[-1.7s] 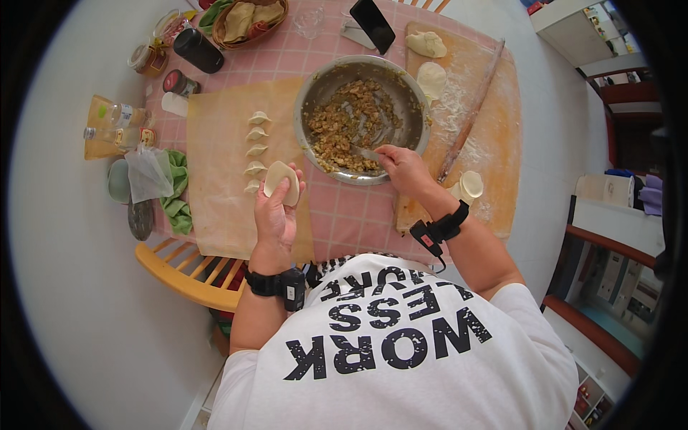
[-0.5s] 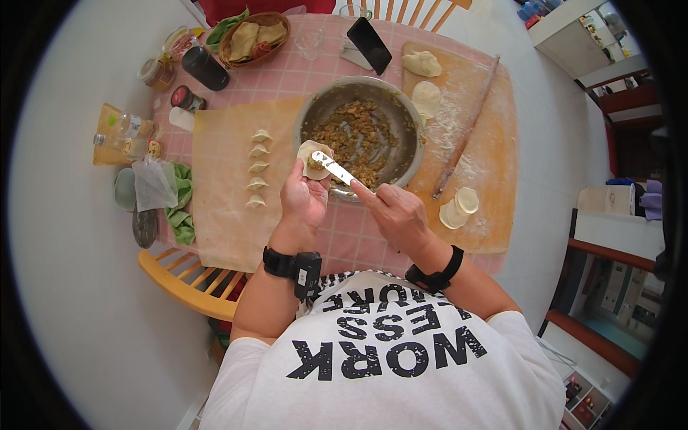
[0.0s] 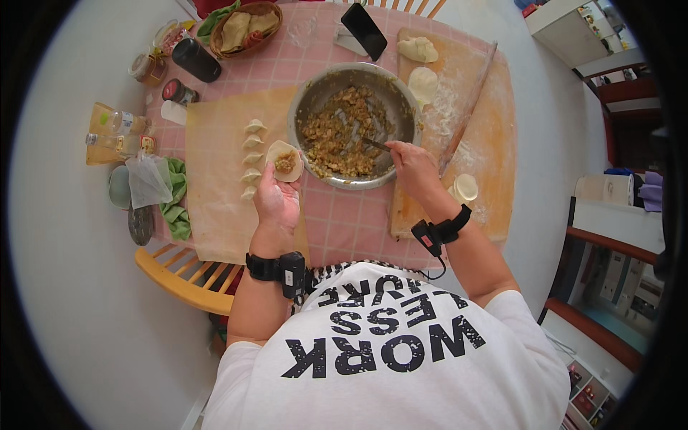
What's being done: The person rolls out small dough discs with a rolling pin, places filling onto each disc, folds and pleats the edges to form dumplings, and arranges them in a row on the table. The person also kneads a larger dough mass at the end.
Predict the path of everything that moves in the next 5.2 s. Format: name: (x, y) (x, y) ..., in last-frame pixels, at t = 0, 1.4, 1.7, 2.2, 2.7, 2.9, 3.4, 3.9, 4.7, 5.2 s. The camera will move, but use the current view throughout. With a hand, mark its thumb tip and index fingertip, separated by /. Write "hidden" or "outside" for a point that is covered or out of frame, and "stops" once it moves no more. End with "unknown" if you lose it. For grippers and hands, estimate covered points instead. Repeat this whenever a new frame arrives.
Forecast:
flat metal filling spatula: (380, 145) (327, 161) (361, 170) hidden hidden hidden hidden hidden hidden (377, 166)
round dumpling wrapper: (284, 161) (296, 153) (299, 157) (327, 167) (336, 182) (334, 179) (339, 175) (350, 186) (355, 187) (344, 201)
left hand: (267, 161)/(281, 149) (277, 157)/(291, 144) (286, 161)/(298, 146) (313, 165)/(331, 155) (328, 177)/(346, 163) (339, 188)/(341, 161) (315, 181)/(320, 168) (330, 189)/(330, 179) (344, 201)/(338, 188) (334, 192)/(335, 165)
right hand: (392, 149)/(388, 143) (367, 191)/(343, 171) (375, 189)/(363, 175) (340, 187)/(339, 181) (342, 179)/(344, 176) (346, 177)/(350, 173) (334, 195)/(342, 146) (329, 187)/(329, 166) (374, 167)/(339, 178) (350, 181)/(324, 204)

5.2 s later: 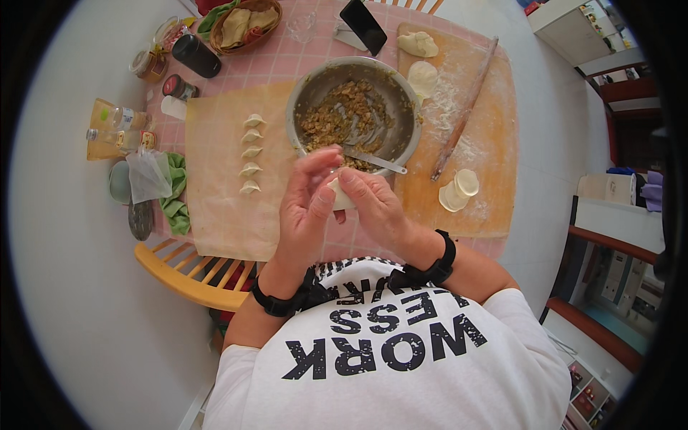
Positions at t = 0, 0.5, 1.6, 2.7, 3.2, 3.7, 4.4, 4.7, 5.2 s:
flat metal filling spatula: (378, 161) (378, 161) (378, 161) (378, 161) (371, 159) (371, 141) (353, 151) (365, 141) (356, 146)
round dumpling wrapper: (341, 193) (334, 218) (254, 203) (248, 204) stops
round dumpling wrapper: (466, 182) (466, 182) (466, 182) (444, 160) (307, 203) (283, 199) (271, 189) stops
left hand: (329, 183)/(331, 157) (319, 193)/(338, 180) (256, 207)/(249, 198) (321, 189)/(337, 186) (305, 187)/(310, 180) (283, 189)/(285, 184) (264, 181)/(265, 173) stops
right hand: (346, 172)/(320, 195) (326, 187)/(317, 208) (389, 185)/(379, 171) (447, 178)/(449, 176) (389, 173)/(392, 162) (378, 143)/(373, 138) (364, 151)/(357, 149) (374, 141)/(370, 136) (367, 145)/(362, 143)

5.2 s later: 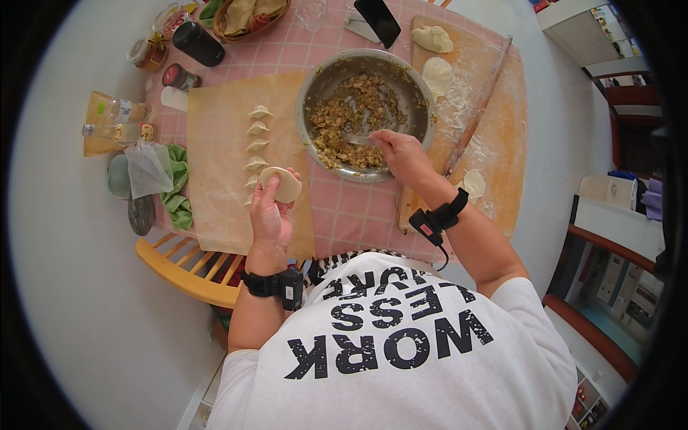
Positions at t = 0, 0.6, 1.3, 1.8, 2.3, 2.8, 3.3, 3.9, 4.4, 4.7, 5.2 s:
flat metal filling spatula: (365, 141) (364, 145) (336, 143) (370, 131) (372, 144) (360, 151) (366, 141) (352, 140) (344, 130) (338, 134) (357, 156)
round dumpling wrapper: (281, 184) (280, 167) (318, 134) (298, 141) (280, 152) (279, 153) (281, 152) (281, 154) (279, 152) (295, 142) (291, 143)
left hand: (272, 176)/(273, 168) (271, 162)/(275, 152) (293, 137)/(310, 124) (276, 142)/(290, 130) (258, 156)/(270, 142) (257, 157)/(269, 144) (259, 156)/(270, 142) (259, 157)/(270, 143) (259, 155)/(269, 141) (273, 141)/(288, 130) (270, 140)/(287, 128)
right hand: (379, 141)/(373, 139) (383, 147)/(371, 145) (378, 171)/(354, 149) (397, 152)/(385, 138) (383, 145)/(377, 141) (374, 149)/(365, 148) (379, 142)/(373, 139) (369, 141)/(360, 141) (365, 134)/(356, 131) (372, 151)/(360, 136) (377, 171)/(362, 153)

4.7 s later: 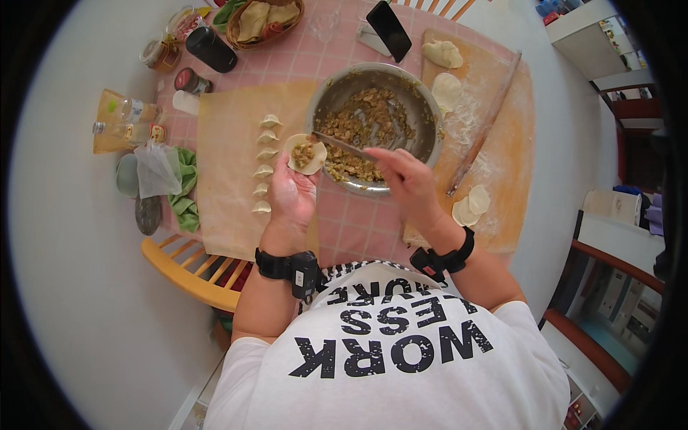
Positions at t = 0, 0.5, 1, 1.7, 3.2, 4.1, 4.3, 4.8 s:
flat metal filling spatula: (347, 147) (365, 170) (395, 162) hidden (384, 167) stops
round dumpling wrapper: (304, 154) (301, 154) (300, 153) (343, 165) (357, 184) (359, 197) (354, 201) (356, 225)
left hand: (282, 151)/(298, 140) (280, 150)/(297, 139) (282, 153)/(292, 140) (324, 164)/(340, 148) (333, 186)/(337, 174) (354, 208)/(333, 174) (355, 195)/(354, 158) (342, 192)/(370, 185)
right hand: (379, 166)/(369, 150) (383, 186)/(370, 168) (408, 169)/(402, 157) (359, 188)/(350, 181) (346, 199)/(355, 156) (365, 184)/(345, 183) (368, 173)/(338, 196) (355, 192)/(336, 206)

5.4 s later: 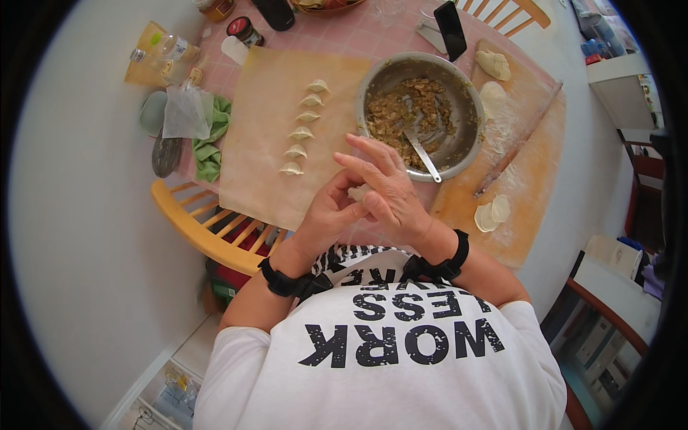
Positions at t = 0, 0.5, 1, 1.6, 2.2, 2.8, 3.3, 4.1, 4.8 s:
flat metal filling spatula: (424, 156) (424, 156) (424, 156) (424, 156) (423, 155) (414, 139) (407, 136) (413, 132) (383, 133)
round dumpling wrapper: (358, 193) (290, 186) stops
round dumpling wrapper: (500, 209) (500, 209) (500, 209) (497, 204) (374, 179) (337, 167) (333, 163) (351, 128) (360, 118)
left hand: (369, 202)/(372, 173) (293, 187)/(288, 179) (283, 189)/(281, 175) (284, 150)/(283, 139) (380, 171)/(385, 159) (344, 159)/(340, 148) (337, 154)/(335, 144) (336, 115)/(351, 109) (331, 106)/(360, 101)
right hand: (359, 191)/(343, 157) (436, 175)/(431, 156) (508, 195)/(508, 187) (490, 210)/(496, 209) (422, 182)/(431, 174) (426, 147)/(429, 144) (419, 139)/(414, 134) (434, 143)/(424, 136) (415, 156)/(405, 142)

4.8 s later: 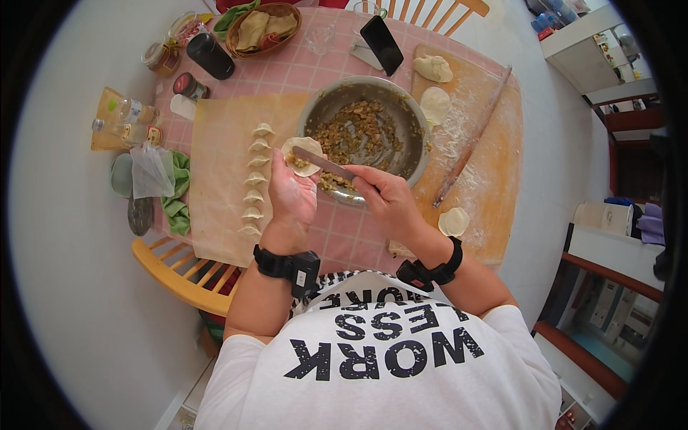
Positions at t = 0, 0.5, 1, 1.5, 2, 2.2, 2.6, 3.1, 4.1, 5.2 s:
flat metal filling spatula: (327, 166) (331, 165) (392, 149) (375, 155) (363, 153) (366, 149) (332, 163) (331, 166) (358, 186) hidden
round dumpling wrapper: (302, 156) (298, 159) (284, 166) (278, 173) (279, 173) (290, 167) (312, 155) (309, 159) (320, 163) (340, 182)
left hand: (273, 150)/(300, 139) (272, 155)/(292, 143) (261, 162)/(278, 150) (257, 168)/(271, 156) (258, 167)/(271, 157) (271, 160)/(285, 150) (285, 150)/(308, 140) (284, 153)/(305, 142) (298, 159)/(320, 149) (333, 173)/(347, 166)
right hand: (357, 184)/(346, 171) (360, 174)/(347, 170) (405, 149)/(402, 147) (383, 152)/(380, 151) (379, 154)/(374, 155) (389, 155)/(380, 152) (371, 193)/(352, 172) (368, 193)/(346, 172) (369, 199)/(363, 183) (348, 178)/(350, 170)

